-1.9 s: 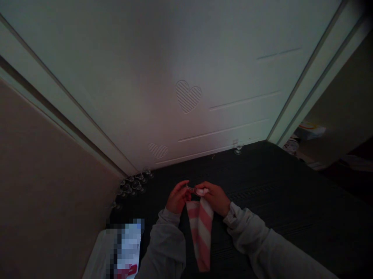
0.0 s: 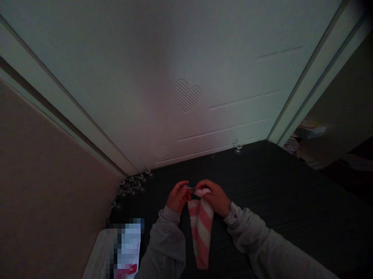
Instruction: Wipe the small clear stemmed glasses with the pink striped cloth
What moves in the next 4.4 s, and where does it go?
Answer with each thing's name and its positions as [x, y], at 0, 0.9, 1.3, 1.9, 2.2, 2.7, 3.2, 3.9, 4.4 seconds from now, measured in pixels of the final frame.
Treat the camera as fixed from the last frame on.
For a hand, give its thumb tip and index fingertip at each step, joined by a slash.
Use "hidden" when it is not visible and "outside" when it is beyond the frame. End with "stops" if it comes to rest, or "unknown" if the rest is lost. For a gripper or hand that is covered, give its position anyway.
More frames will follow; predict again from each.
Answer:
pink and white striped cloth: [202, 225] [201, 225] [201, 225] [200, 225] [201, 222] [205, 225] [206, 225] [208, 223] [209, 223]
small clear stemmed glass: [192, 190] [193, 190] [192, 191] [192, 190] [193, 187] [198, 185] [201, 180] [200, 179] [197, 191]
left hand: [187, 186]/[187, 183] [186, 186]/[186, 183] [187, 189]/[187, 182] [188, 187]/[187, 184] [184, 184]/[184, 184] [190, 188]/[190, 186] [191, 188]/[194, 190] [191, 186]/[195, 193] [193, 189]/[195, 194]
right hand: [198, 192]/[196, 188] [198, 192]/[194, 184] [198, 192]/[193, 189] [199, 191]/[193, 188] [201, 183]/[198, 181] [195, 191]/[194, 184] [196, 191]/[195, 187] [199, 188]/[199, 174] [202, 184]/[200, 176]

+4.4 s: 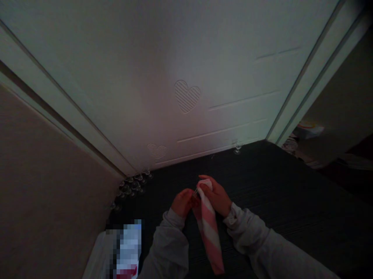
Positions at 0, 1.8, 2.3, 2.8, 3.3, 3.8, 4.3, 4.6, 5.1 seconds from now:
pink and white striped cloth: [209, 224] [206, 181] [197, 186] stops
small clear stemmed glass: [196, 191] [186, 182] [192, 189] [193, 190] [193, 192] hidden hidden hidden hidden
right hand: [201, 185]/[199, 177] [221, 167]/[210, 165] [199, 192]/[196, 182] [198, 193]/[199, 193] [203, 183]/[198, 188] [197, 194]/[195, 185] [198, 194]/[198, 195] [197, 195]/[197, 192] [197, 194]/[196, 189]

